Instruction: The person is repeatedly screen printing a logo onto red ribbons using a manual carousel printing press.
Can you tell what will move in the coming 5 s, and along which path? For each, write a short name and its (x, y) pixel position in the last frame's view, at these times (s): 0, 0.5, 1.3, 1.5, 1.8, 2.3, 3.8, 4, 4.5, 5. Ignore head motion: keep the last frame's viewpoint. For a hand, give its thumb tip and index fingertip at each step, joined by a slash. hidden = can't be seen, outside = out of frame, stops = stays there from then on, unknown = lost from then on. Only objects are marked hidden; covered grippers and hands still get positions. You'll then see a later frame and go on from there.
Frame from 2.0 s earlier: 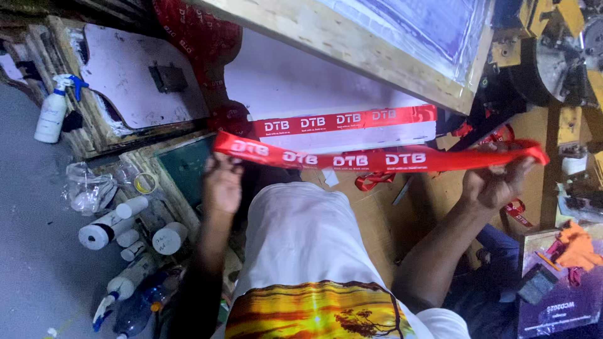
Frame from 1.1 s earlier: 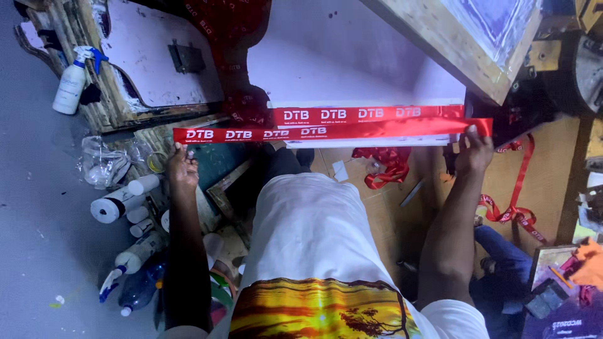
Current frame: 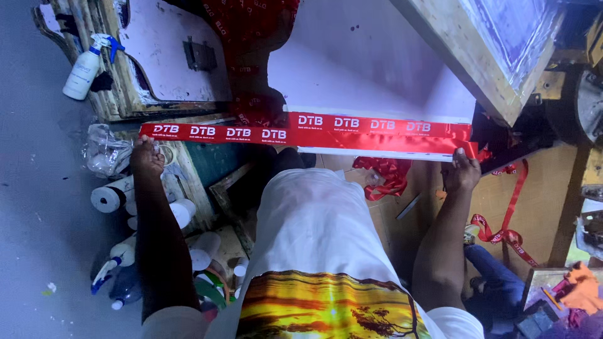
red satin ribbon with white logos: (325, 138) (323, 140) (318, 139) (323, 140) (324, 142) (363, 142) stops
red satin ribbon with white logos: (372, 124) (372, 124) (372, 124) (372, 124) (372, 124) (372, 124) (365, 127) (373, 127) (364, 139) (339, 128)
left hand: (145, 131)/(142, 138) (152, 138)/(147, 134) (161, 139)/(155, 134) (153, 132)/(152, 136) (181, 130)/(182, 140) (306, 158)/(307, 144) (284, 131)/(284, 132) (290, 131)/(290, 132) (227, 131)/(225, 124) (167, 125)/(166, 129)
right hand: (457, 147)/(461, 151) (456, 148)/(458, 158) (451, 152)/(459, 154) (452, 146)/(462, 156) (445, 142)/(460, 157) (374, 160)/(384, 149) (457, 153)/(459, 164) (450, 173)/(452, 168) (504, 161)/(505, 159) (468, 134)/(469, 138)

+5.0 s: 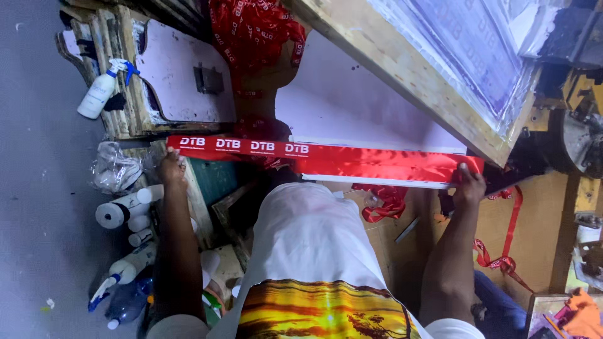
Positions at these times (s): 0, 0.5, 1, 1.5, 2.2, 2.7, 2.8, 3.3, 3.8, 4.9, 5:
red satin ribbon with white logos: (339, 153) (323, 155) (327, 156) (325, 156) (324, 153) (325, 153) (324, 153) (328, 155) (358, 154) hidden hidden
wooden screen printing frame: (448, 57) (448, 57) (448, 57) (448, 57) (448, 57) (448, 57) (448, 57) (448, 57) (448, 57) (426, 101) (409, 119)
left hand: (174, 146)/(173, 149) (146, 144)/(146, 145) (152, 143)/(151, 144) (155, 144)/(152, 144) (155, 142)/(156, 141) (156, 139)/(159, 142) (157, 139)/(155, 140) (178, 149)/(180, 152) (312, 174)/(313, 157) (262, 179)/(256, 153) (274, 179)/(251, 167)
right hand: (462, 162)/(463, 166) (462, 163)/(466, 167) (464, 164)/(464, 170) (463, 167)/(463, 171) (465, 162)/(466, 167) (458, 164)/(463, 165) (459, 164)/(462, 168) (453, 163)/(471, 176) (397, 165)/(407, 161) (432, 219)/(433, 206) (447, 207)/(441, 204)

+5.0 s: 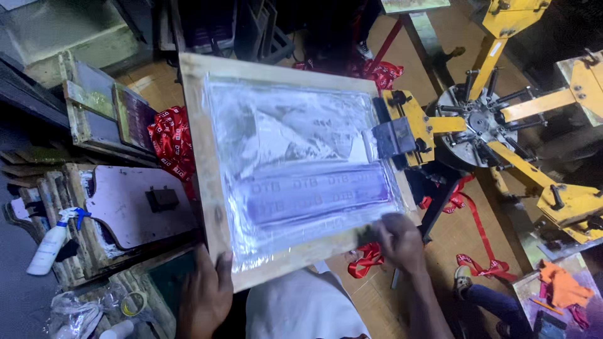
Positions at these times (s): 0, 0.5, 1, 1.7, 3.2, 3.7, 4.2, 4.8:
wooden screen printing frame: (301, 165) (295, 196) (294, 194) (299, 193) (295, 192) (292, 186) (287, 189) (288, 189)
dark hand squeegee: (391, 138) (364, 163) (355, 200) (356, 204) (239, 232) (361, 196) (232, 230) (324, 186)
left hand: (228, 252)/(207, 252) (232, 276)/(233, 284) (233, 226)/(230, 221) (237, 231)/(235, 218) (225, 209)/(231, 217) (227, 211)/(232, 218) (226, 208)/(231, 217) (224, 207)/(233, 212)
right hand: (378, 223)/(375, 222) (363, 164)/(372, 162) (367, 202)/(369, 198) (368, 211)/(374, 204) (271, 253)/(277, 242) (376, 207)/(384, 205) (272, 253)/(278, 237) (349, 193)/(354, 189)

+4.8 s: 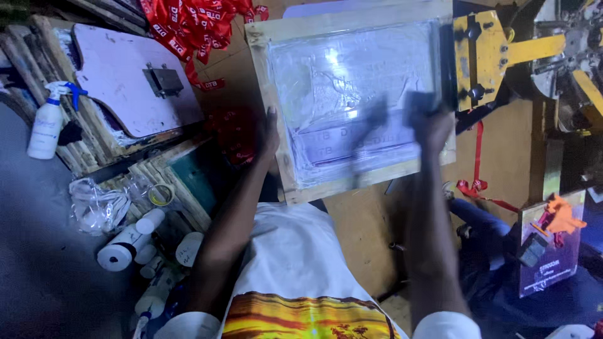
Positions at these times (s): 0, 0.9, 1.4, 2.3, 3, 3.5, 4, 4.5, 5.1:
red satin ribbon with white logos: hidden hidden (338, 147) (312, 153) (367, 140) (410, 151) (368, 142) (346, 148) (340, 146)
wooden screen printing frame: (356, 99) (366, 106) (457, 129) (537, 51) stops
dark hand squeegee: (420, 105) (502, 94) stops
left hand: (271, 109)/(275, 115) (277, 166)/(283, 187) (307, 159)/(308, 164) (303, 161)/(302, 161) (302, 161)/(296, 158) (337, 157)/(334, 150) (217, 171)/(213, 173) (174, 179)/(175, 183) (159, 175)/(163, 180)
right hand: (417, 112)/(423, 107) (329, 199)/(330, 175) (398, 300)/(400, 272) (415, 153)/(424, 146) (464, 126)/(462, 132) (494, 146)/(512, 142) (470, 130)/(477, 127) (456, 128)/(458, 130) (448, 124)/(450, 127)

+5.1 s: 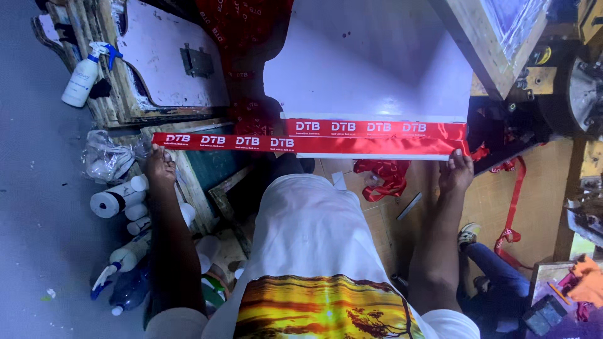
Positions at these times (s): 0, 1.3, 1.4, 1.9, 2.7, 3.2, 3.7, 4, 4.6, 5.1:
red satin ribbon with white logos: (325, 145) (325, 145) (325, 145) (329, 146) (346, 145) stops
red satin ribbon with white logos: (367, 128) (367, 128) (367, 128) (367, 128) (367, 128) (367, 128) (367, 132) (368, 131) (376, 133) (381, 144)
left hand: (154, 141)/(157, 146) (156, 148)/(157, 149) (159, 154)/(160, 150) (152, 150)/(151, 149) (278, 150)/(274, 145) (285, 167)/(283, 154) (271, 116)/(282, 126) (269, 114)/(280, 127) (286, 140)/(287, 138) (296, 141)/(294, 146)
right hand: (459, 149)/(462, 153) (458, 151)/(463, 158) (460, 154)/(466, 159) (461, 148)/(464, 157) (355, 165)/(354, 156) (455, 149)/(460, 147) (469, 126)/(457, 134) (469, 129)/(452, 130) (483, 136)/(488, 131) (497, 185)/(513, 170)

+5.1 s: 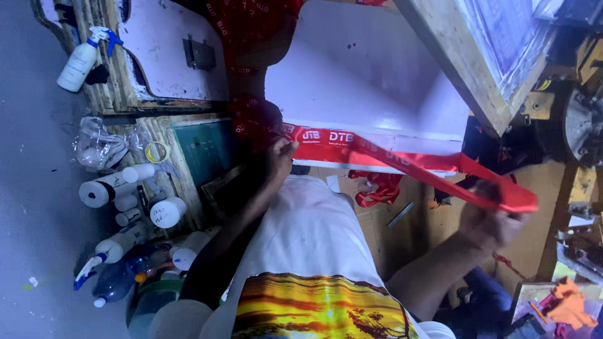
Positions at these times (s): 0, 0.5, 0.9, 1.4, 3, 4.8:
red satin ribbon with white logos: (382, 153) (359, 143) (330, 138) (325, 140) (335, 138) hidden
wooden screen printing frame: (490, 45) (490, 45) (490, 45) (490, 45) (490, 45) (443, 72)
left hand: (297, 143)/(295, 148) (205, 129)/(203, 126) (156, 124)/(151, 129) (145, 122)/(142, 128) (269, 127)/(262, 125) (240, 139)/(243, 116)
right hand: (491, 205)/(508, 191) (504, 166)/(501, 168) (460, 149)/(459, 158) (461, 151)/(464, 156) (374, 146)/(377, 144) (441, 217)/(441, 194)

